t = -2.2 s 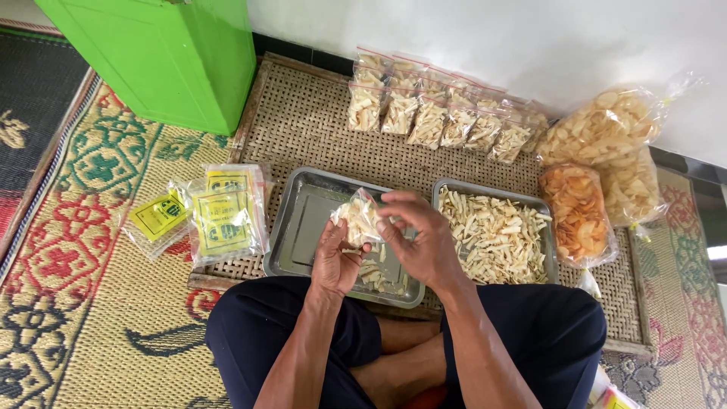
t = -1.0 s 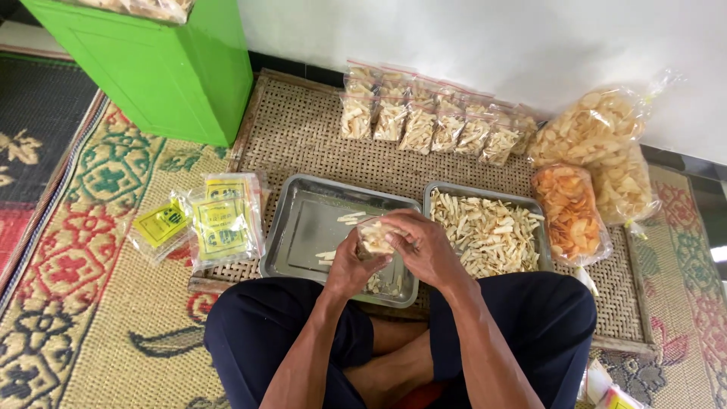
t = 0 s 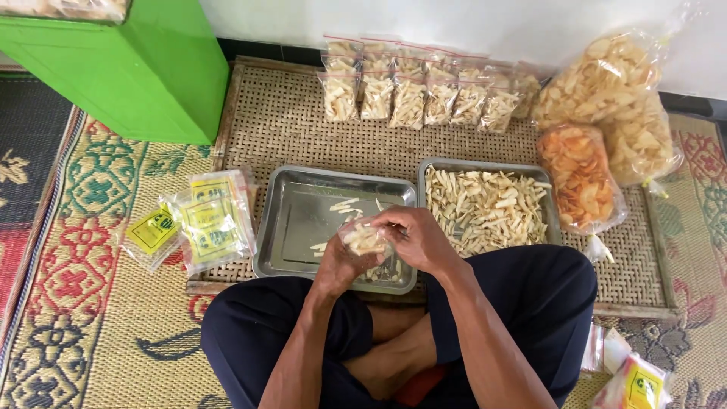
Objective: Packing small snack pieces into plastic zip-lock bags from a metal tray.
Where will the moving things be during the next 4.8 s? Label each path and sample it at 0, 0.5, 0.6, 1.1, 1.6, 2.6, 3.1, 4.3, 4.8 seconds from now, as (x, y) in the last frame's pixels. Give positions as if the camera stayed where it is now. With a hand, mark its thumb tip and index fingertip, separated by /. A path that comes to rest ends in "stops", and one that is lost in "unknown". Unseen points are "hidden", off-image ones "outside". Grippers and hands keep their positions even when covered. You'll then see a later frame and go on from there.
small zip-lock bag of snack sticks: (363, 237) (320, 216) (315, 215) (316, 214) (325, 218) (342, 262) (350, 215) (320, 223) (329, 223)
left hand: (388, 264)/(373, 221) (348, 233)/(328, 214) (346, 227)/(325, 208) (349, 221)/(322, 200) (349, 224)/(322, 197) (325, 227)/(327, 218) (373, 243)/(337, 197) (335, 221)/(311, 205) (354, 224)/(327, 206)
right hand: (381, 230)/(373, 229) (388, 226)/(388, 216) (379, 229)/(379, 213) (353, 261)/(350, 225) (361, 266)/(360, 247) (360, 258)/(348, 258) (360, 218)/(356, 220) (337, 266)/(339, 236) (373, 277)/(364, 249)

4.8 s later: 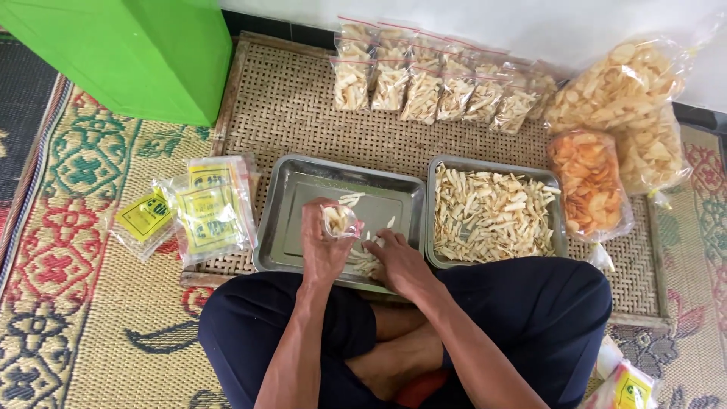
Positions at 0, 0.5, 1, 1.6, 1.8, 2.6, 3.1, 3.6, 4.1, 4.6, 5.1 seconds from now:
small zip-lock bag of snack sticks: (338, 222) (343, 222) (351, 223) (349, 226) (350, 225) (360, 217) (361, 223) (367, 222) (373, 230) (372, 230) (365, 225)
pinch of pale snack sticks: (370, 252) (373, 254) (385, 222) (358, 219) hidden hidden hidden hidden hidden hidden hidden
left hand: (364, 224)/(337, 204) (368, 226)/(344, 206) (368, 229)/(348, 208) (363, 240)/(347, 213) (362, 241)/(346, 213) (380, 244)/(349, 203) (384, 245)/(361, 219) (384, 245)/(362, 220) (387, 251)/(370, 224) (387, 248)/(371, 224) (382, 242)/(365, 218)
right hand: (376, 276)/(368, 247) (378, 255)/(376, 246) (383, 228)/(383, 219) (358, 231)/(356, 212) (362, 232)/(355, 215) (377, 220)/(368, 217) (385, 223)/(380, 216) (397, 219)/(393, 226) (376, 219)/(372, 214) (377, 214)/(374, 216) (367, 234)/(374, 230)

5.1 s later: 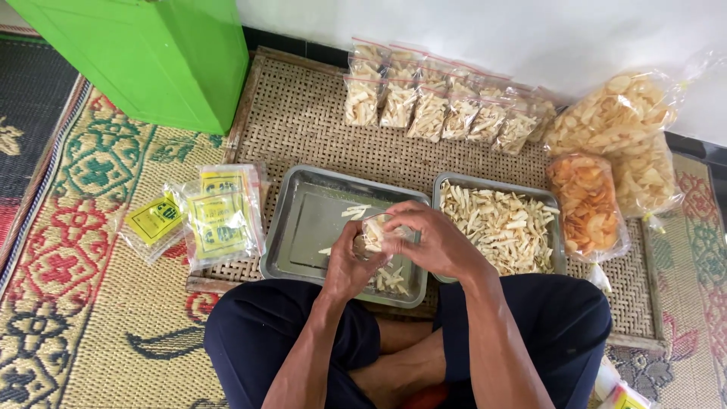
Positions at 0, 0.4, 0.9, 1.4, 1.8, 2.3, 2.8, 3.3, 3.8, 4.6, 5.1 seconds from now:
small zip-lock bag of snack sticks: (376, 235) (382, 243) (383, 246) (399, 263) (400, 267) (398, 258) (393, 256) (388, 253) (382, 251) (434, 279) (464, 291)
left hand: (390, 253)/(374, 228) (399, 260)/(386, 233) (400, 271)/(381, 241) (418, 288)/(412, 248) (415, 288)/(411, 246) (411, 285)/(407, 250) (402, 275)/(393, 246) (399, 273)/(390, 242) (402, 271)/(392, 239) (452, 299)/(435, 259) (473, 313)/(459, 272)
right hand: (379, 242)/(385, 240) (380, 253)/(380, 242) (404, 247)/(398, 247) (412, 256)/(394, 251) (404, 273)/(391, 263) (415, 244)/(410, 256) (408, 265)/(420, 269) (403, 256)/(406, 258) (412, 255)/(410, 245) (472, 272)/(464, 275) (500, 293)/(499, 292)

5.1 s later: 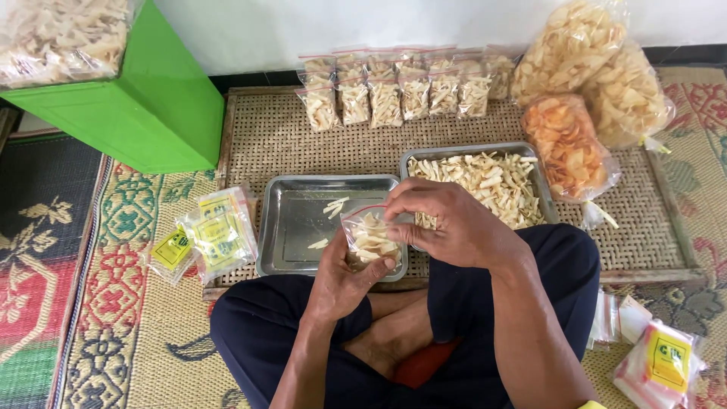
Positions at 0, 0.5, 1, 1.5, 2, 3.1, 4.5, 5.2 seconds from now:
small zip-lock bag of snack sticks: (371, 239) (402, 231) (406, 234) (405, 231) (398, 242) (396, 250) (410, 262) (416, 258)
left hand: (394, 259)/(381, 227) (374, 223)/(378, 217) (374, 219)/(373, 223) (405, 246)/(391, 222) (395, 244)/(387, 226) (382, 231)/(382, 234) (381, 237)/(383, 239) (393, 243)/(394, 250)
right hand: (384, 230)/(388, 230) (412, 215)/(413, 225) (423, 220)/(423, 224) (421, 223)/(423, 230) (402, 227)/(400, 230) (406, 232)/(401, 222) (412, 229)/(411, 236) (417, 233)/(419, 242)

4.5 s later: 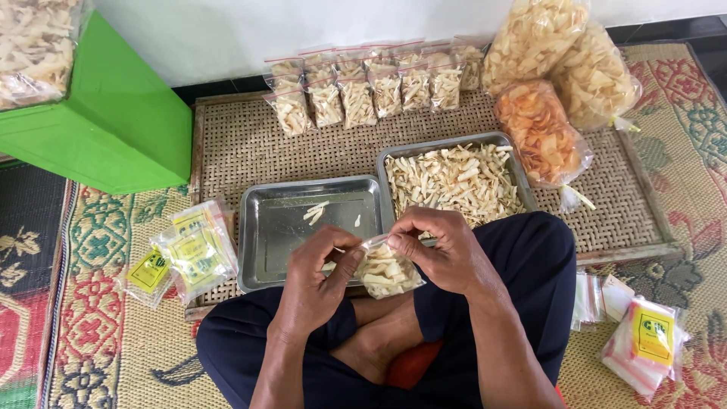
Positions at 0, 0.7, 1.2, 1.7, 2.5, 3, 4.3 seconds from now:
small zip-lock bag of snack sticks: (386, 269) (390, 265) (387, 260) (379, 254) (370, 250) (364, 183) (299, 131)
left hand: (357, 245)/(358, 247) (370, 249)/(371, 257) (373, 244)/(372, 253) (375, 247)/(373, 248) (358, 244)/(352, 247) (287, 236)/(285, 234) (266, 224)/(265, 223)
right hand: (387, 234)/(387, 241) (393, 238)/(396, 246) (387, 238)/(387, 239) (384, 235)/(382, 241) (374, 233)/(379, 236) (378, 166)/(378, 166) (374, 211)/(371, 196)

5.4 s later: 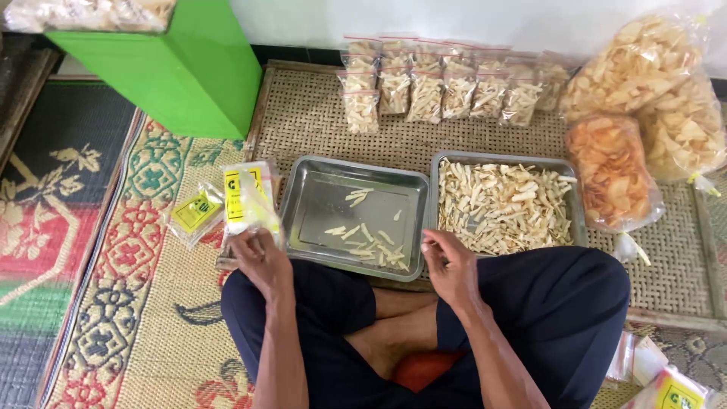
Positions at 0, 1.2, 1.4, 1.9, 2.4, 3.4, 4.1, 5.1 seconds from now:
pack of empty zip-lock bags with yellow label: (254, 216) (393, 243) (386, 244) (314, 213) (238, 194) (247, 196) stops
empty clear zip-lock bag: hidden hidden hidden (439, 228) (456, 230) (401, 256) (413, 265) (397, 259)
left hand: (266, 226)/(261, 232) (355, 242)/(353, 228) (353, 245)/(352, 239) (290, 234)/(284, 224) (218, 201)/(196, 192) (400, 239)/(400, 238) (416, 243)/(409, 237) (394, 250)/(395, 252)
right hand: (423, 246)/(423, 232) (401, 248)/(409, 210) (396, 244)/(406, 204) (471, 213)/(475, 214) (479, 214)/(484, 216) (407, 243)/(400, 243) (411, 248)/(433, 264) (404, 248)/(405, 251)

